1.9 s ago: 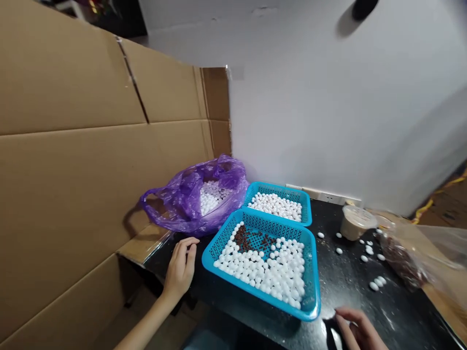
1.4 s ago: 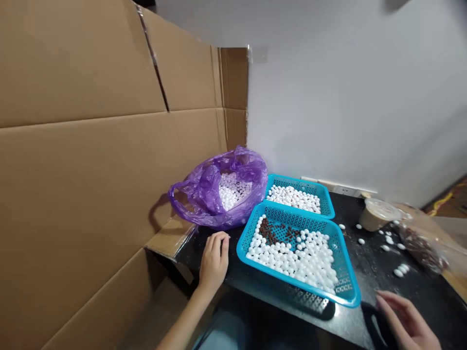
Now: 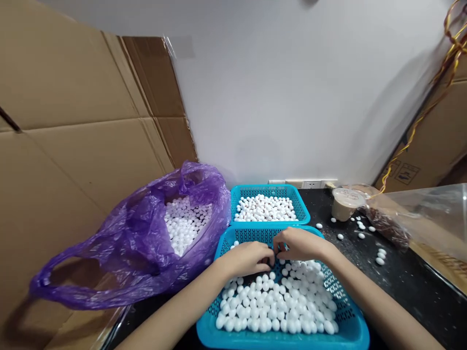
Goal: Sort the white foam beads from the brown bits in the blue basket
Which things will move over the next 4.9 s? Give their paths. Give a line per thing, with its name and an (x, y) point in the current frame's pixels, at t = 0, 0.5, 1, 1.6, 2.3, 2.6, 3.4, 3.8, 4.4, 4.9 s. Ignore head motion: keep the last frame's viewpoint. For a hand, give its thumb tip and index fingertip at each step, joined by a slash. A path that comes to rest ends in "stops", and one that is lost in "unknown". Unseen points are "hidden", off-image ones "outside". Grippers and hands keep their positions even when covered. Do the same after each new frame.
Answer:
white foam bead: hidden hidden (285, 231) (293, 207) (289, 210) (292, 216) (290, 219) (290, 219) (286, 216) (285, 215)
small brown bit: hidden hidden hidden hidden (275, 210) (278, 214) (282, 218) (283, 220) (280, 215) (280, 213)
left hand: (269, 270)/(271, 270) (267, 267)/(268, 271) (264, 230)/(263, 232) (266, 216)/(268, 220) (274, 208)/(275, 221) (277, 213)/(280, 229) (280, 215)/(284, 229) (279, 218)/(281, 229) (279, 215)/(283, 224) (278, 212)/(267, 222)
right hand: (284, 255)/(279, 257) (286, 263)/(281, 263) (284, 233)/(285, 230) (296, 211)/(292, 209) (294, 209)/(287, 207) (293, 218)/(290, 218) (294, 220)/(290, 220) (293, 221)/(288, 222) (288, 220)/(284, 218) (288, 221)/(285, 215)

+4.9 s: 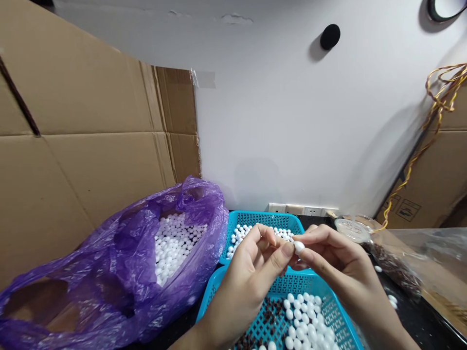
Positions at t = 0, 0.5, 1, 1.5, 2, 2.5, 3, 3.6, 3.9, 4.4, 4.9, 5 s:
white foam bead: (298, 248) (303, 251) (293, 221) hidden hidden hidden hidden hidden hidden hidden hidden hidden
white foam bead: hidden hidden hidden hidden (277, 345) (277, 345) (277, 345) (277, 345) (277, 345) (282, 343) (279, 307) (286, 260)
left hand: (292, 245)/(278, 254) (279, 237)/(278, 247) (274, 247)/(268, 235) (279, 306)/(282, 300) (259, 317)/(268, 313) (265, 318)/(271, 317) (263, 318)/(264, 321) (267, 316)/(267, 311) (269, 319)/(269, 311) (271, 318)/(276, 315) (277, 314)/(279, 311) (283, 308)/(284, 306)
right hand: (301, 255)/(298, 249) (307, 257)/(300, 251) (296, 222)/(295, 215) (295, 283)/(288, 283) (291, 301)/(284, 302) (292, 318)/(289, 317) (290, 324)/(283, 321) (297, 348)/(291, 333) (294, 347)/(279, 328) outside/(278, 341) (280, 317)/(277, 306) (285, 262)/(285, 262)

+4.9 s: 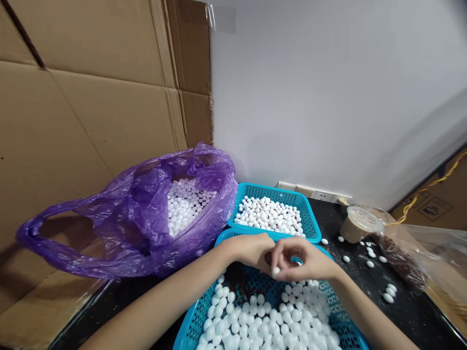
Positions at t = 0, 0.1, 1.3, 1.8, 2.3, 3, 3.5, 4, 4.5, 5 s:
white foam bead: (276, 271) (289, 232) (286, 220) (286, 221) (285, 222) (285, 223) stops
left hand: (272, 276)/(274, 273) (278, 272)/(279, 270) (286, 232)/(283, 231) (287, 232)/(279, 225) (287, 231)/(280, 228) (286, 232)/(279, 229) (286, 231)/(278, 230) (285, 231)/(277, 232) (285, 229)/(280, 225) (286, 232)/(290, 223)
right hand: (276, 279)/(274, 270) (288, 234)/(287, 234) (289, 220)/(285, 218) (290, 221)/(285, 219) (290, 220)/(287, 219) (289, 221)/(285, 221) (289, 223)/(286, 223) stops

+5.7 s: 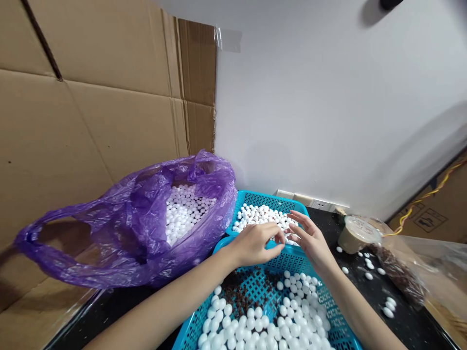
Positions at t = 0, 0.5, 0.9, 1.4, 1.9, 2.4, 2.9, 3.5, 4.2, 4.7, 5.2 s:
white foam bead: hidden hidden hidden hidden hidden hidden hidden hidden (280, 252) (290, 226) (284, 227)
left hand: (281, 246)/(283, 245) (264, 280)/(273, 289) (261, 285)/(270, 292) (266, 287)/(268, 291) (270, 294)/(271, 289) (272, 301)/(269, 297) (274, 308)/(267, 297) (274, 315)/(267, 299) (289, 243)/(286, 238) (289, 241)/(279, 237) (289, 240)/(281, 236)
right hand: (292, 223)/(291, 212) (279, 255)/(274, 255) (284, 271)/(279, 273) (286, 302)/(288, 298) (288, 310)/(284, 296) (287, 309)/(286, 297) (286, 309)/(284, 295) (285, 301)/(288, 295) (280, 255)/(283, 254) (292, 228)/(298, 231) (293, 226)/(289, 224)

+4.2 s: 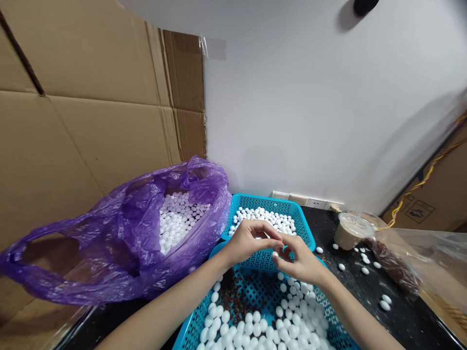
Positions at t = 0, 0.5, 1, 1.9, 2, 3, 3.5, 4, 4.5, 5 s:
white foam bead: (275, 255) (283, 228) (278, 230) (283, 228) (283, 229) (284, 230) (284, 230) (283, 231) stops
left hand: (282, 245)/(280, 240) (282, 243)/(273, 240) (282, 242)/(275, 239) (281, 236)/(278, 235) (281, 237)/(279, 235) (281, 238)/(279, 236) (282, 237)/(279, 237) (282, 237)/(277, 235) (282, 238)/(284, 229) (281, 239)/(287, 232)
right hand: (275, 258)/(279, 257) (285, 230)/(291, 232) (286, 228)/(283, 226) (288, 226)/(285, 226) (288, 226)/(285, 225) (288, 226)/(282, 226) (287, 228)/(282, 227) (287, 230)/(283, 228) (287, 230)/(284, 233) (286, 231)/(283, 235)

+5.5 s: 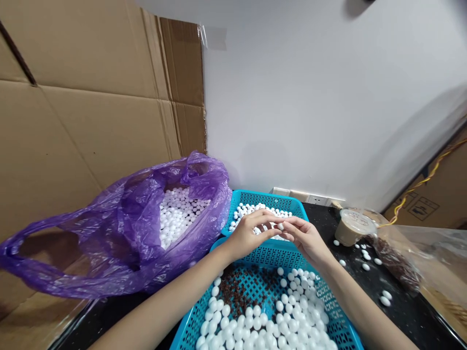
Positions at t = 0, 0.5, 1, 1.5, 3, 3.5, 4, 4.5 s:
white foam bead: hidden hidden hidden hidden (283, 311) (283, 300) (286, 225) (285, 226)
left hand: (279, 231)/(286, 222) (272, 228)/(274, 220) (263, 281)/(272, 287) (260, 288)/(265, 291) (260, 301)/(266, 307) (262, 305)/(273, 301) (285, 245)/(280, 236) (283, 236)/(276, 229)
right hand: (285, 225)/(282, 225) (286, 222)/(284, 210) (283, 225)/(282, 219) (274, 249)/(274, 248) (289, 323)/(278, 315) (288, 308)/(280, 298) (290, 226)/(289, 224) (289, 228)/(284, 225)

